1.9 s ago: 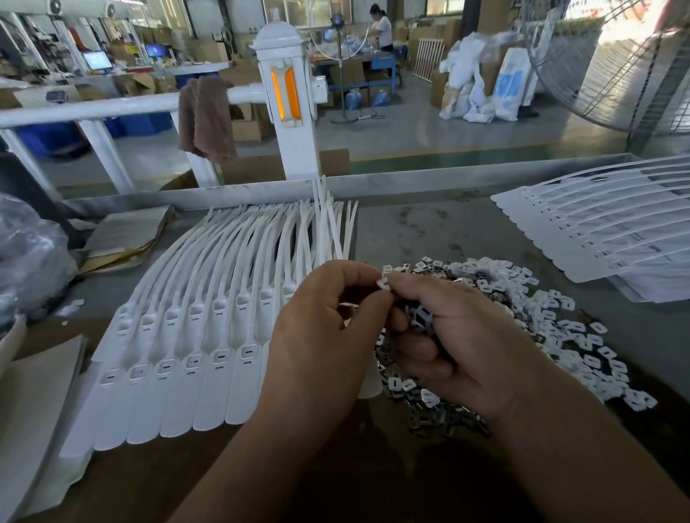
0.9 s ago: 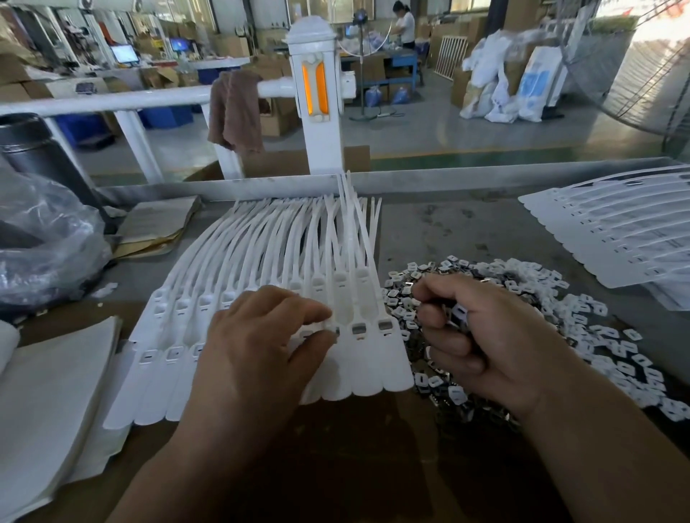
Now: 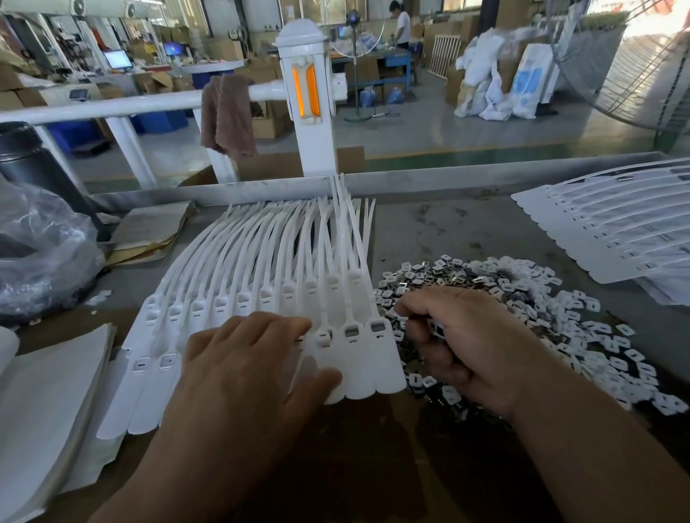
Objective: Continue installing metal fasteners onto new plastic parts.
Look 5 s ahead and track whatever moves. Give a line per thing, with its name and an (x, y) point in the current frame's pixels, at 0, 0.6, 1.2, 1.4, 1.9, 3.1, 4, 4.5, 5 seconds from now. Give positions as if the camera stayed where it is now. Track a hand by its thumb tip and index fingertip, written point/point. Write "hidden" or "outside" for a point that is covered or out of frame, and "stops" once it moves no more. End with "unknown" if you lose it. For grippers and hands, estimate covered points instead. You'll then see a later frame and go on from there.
handful of metal fasteners: (436, 328) (427, 340) (429, 342) (427, 343) (447, 320) (433, 330) (451, 318) (445, 325) (445, 316)
left hand: (337, 366)/(313, 321) (330, 438)/(313, 351) (318, 425)/(317, 348) (322, 427)/(321, 351) (320, 422)/(322, 349) (314, 323)/(310, 321) (425, 286)/(432, 271) (411, 277)/(415, 282) (406, 274)/(409, 285)
right hand: (400, 307)/(396, 320) (390, 314)/(386, 334) (387, 317)/(394, 336) (386, 319)/(393, 336) (411, 295)/(407, 304) (396, 307)/(394, 316) (448, 252)/(390, 266) (420, 268)/(398, 281) (413, 280)/(408, 296)

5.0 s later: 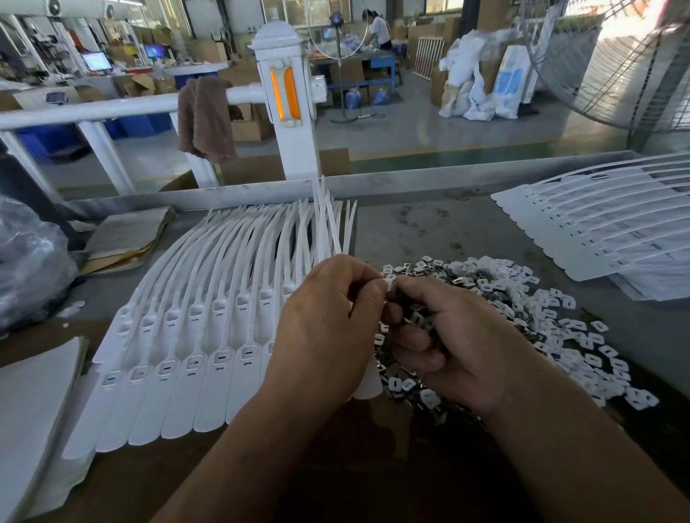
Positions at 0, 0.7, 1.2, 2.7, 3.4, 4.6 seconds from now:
handful of metal fasteners: (420, 319) (418, 325) (417, 327) (418, 329) (403, 342) (418, 335)
small square metal fastener: (389, 284) (372, 293) (290, 295) hidden hidden hidden
left hand: (380, 278)/(384, 289) (377, 301)/(376, 281) (302, 300)/(297, 294) (327, 426)/(311, 349) (319, 416)/(321, 351) (324, 422)/(322, 350)
right hand: (389, 284)/(384, 300) (378, 293)/(383, 312) (377, 297)/(369, 313) (383, 305)/(379, 308) (363, 317)/(364, 324) (394, 328)/(381, 308)

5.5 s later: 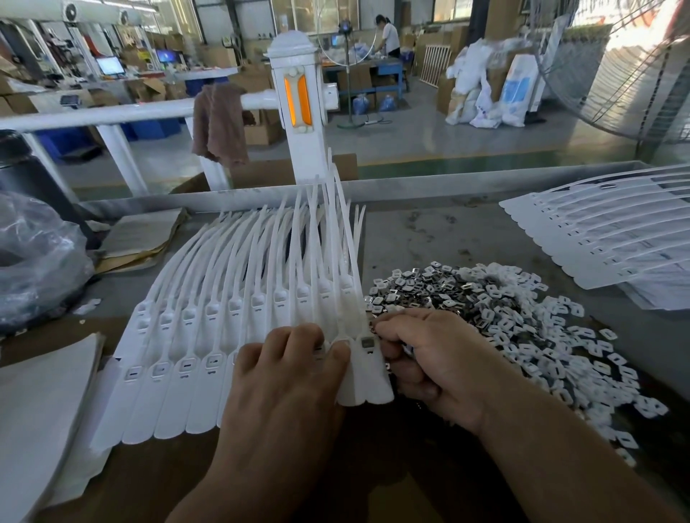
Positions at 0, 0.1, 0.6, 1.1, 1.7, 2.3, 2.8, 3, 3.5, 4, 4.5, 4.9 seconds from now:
handful of metal fasteners: (408, 349) (411, 347) (430, 338) (450, 328) (434, 327) (441, 325) hidden hidden hidden hidden hidden hidden
small square metal fastener: hidden hidden hidden hidden hidden (403, 282) (371, 307) (371, 308) (378, 315) (331, 341) (345, 337) (361, 335)
left hand: (339, 405)/(334, 353) (338, 405)/(329, 351) (336, 386)/(334, 345) (364, 364)/(330, 303) (405, 322)/(403, 313) (393, 279)/(394, 292) (367, 314)/(369, 313) (367, 317)/(368, 314) (372, 319)/(370, 313) (342, 347)/(333, 333) (350, 340)/(345, 327) (362, 334)/(358, 329)
right hand: (375, 334)/(378, 337) (372, 329)/(376, 336) (361, 337)/(377, 359) (417, 274)/(412, 294) (432, 261)/(387, 280) (417, 286)/(400, 281) (453, 266)/(443, 271) (407, 269)/(399, 294) (381, 316)/(381, 323) (374, 320)/(378, 338) (369, 329)/(374, 339) (366, 329)/(374, 347)

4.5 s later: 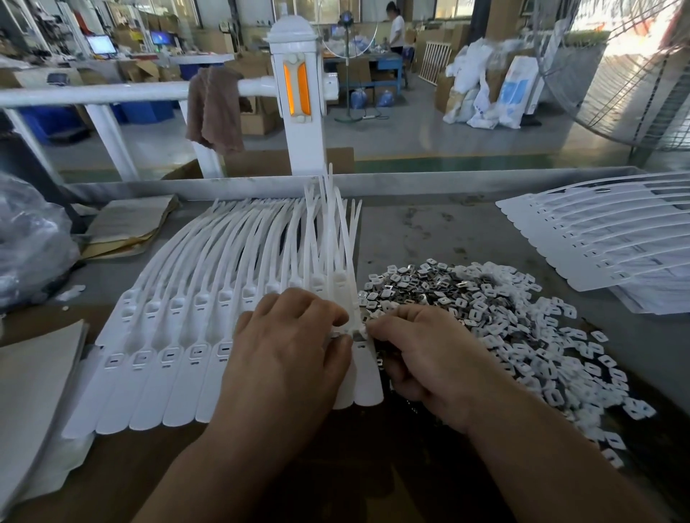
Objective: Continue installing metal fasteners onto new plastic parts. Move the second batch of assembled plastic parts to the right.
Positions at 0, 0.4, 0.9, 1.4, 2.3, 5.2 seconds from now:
white plastic seal tie strip: (224, 345) (224, 344) (224, 345) (223, 345) (224, 344) (207, 356)
small square metal fastener: (340, 332) (356, 331) (358, 330) (357, 335) hidden hidden
left hand: (345, 335)/(340, 322) (357, 329)/(353, 325) (351, 331)/(355, 327) (343, 334)/(343, 334) (352, 337)/(350, 338) unknown
right hand: (364, 325)/(369, 335) (362, 325)/(369, 343) (360, 327)/(355, 338) (358, 335)/(356, 337) (354, 332)/(357, 341) (319, 351)/(306, 351)

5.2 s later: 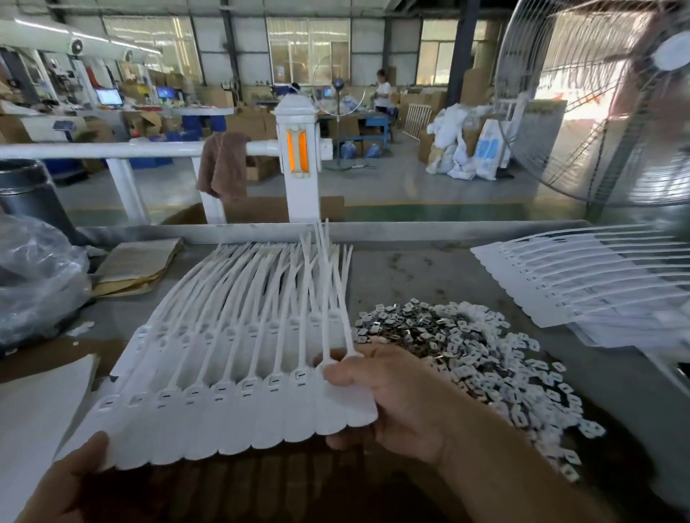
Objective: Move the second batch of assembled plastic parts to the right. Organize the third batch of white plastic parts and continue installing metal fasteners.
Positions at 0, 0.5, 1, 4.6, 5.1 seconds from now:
white plastic seal tie strip: (224, 380) (237, 286) hidden (549, 273) (549, 273)
small square metal fastener: (301, 374) (330, 285) hidden hidden hidden
small square metal fastener: (327, 367) (377, 286) hidden hidden hidden
right hand: (318, 375)/(306, 377) (374, 315)/(336, 282) unknown

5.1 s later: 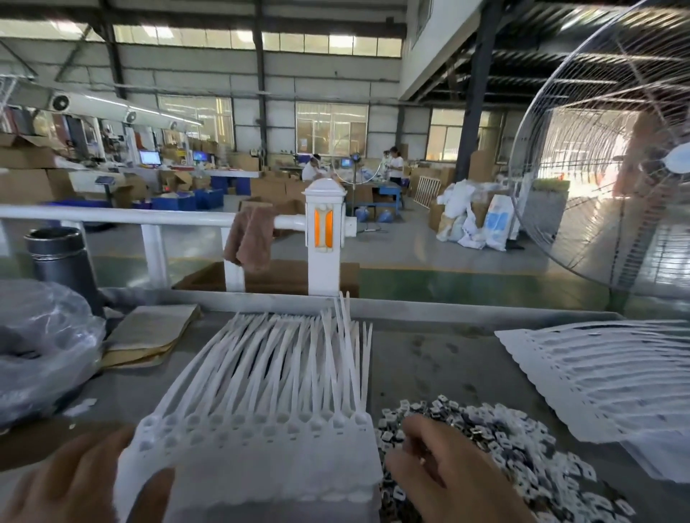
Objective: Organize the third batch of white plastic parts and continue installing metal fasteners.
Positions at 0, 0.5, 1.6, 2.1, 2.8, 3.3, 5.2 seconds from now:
white plastic seal tie strip: (250, 426) hidden (256, 455) (250, 456) (242, 460) stops

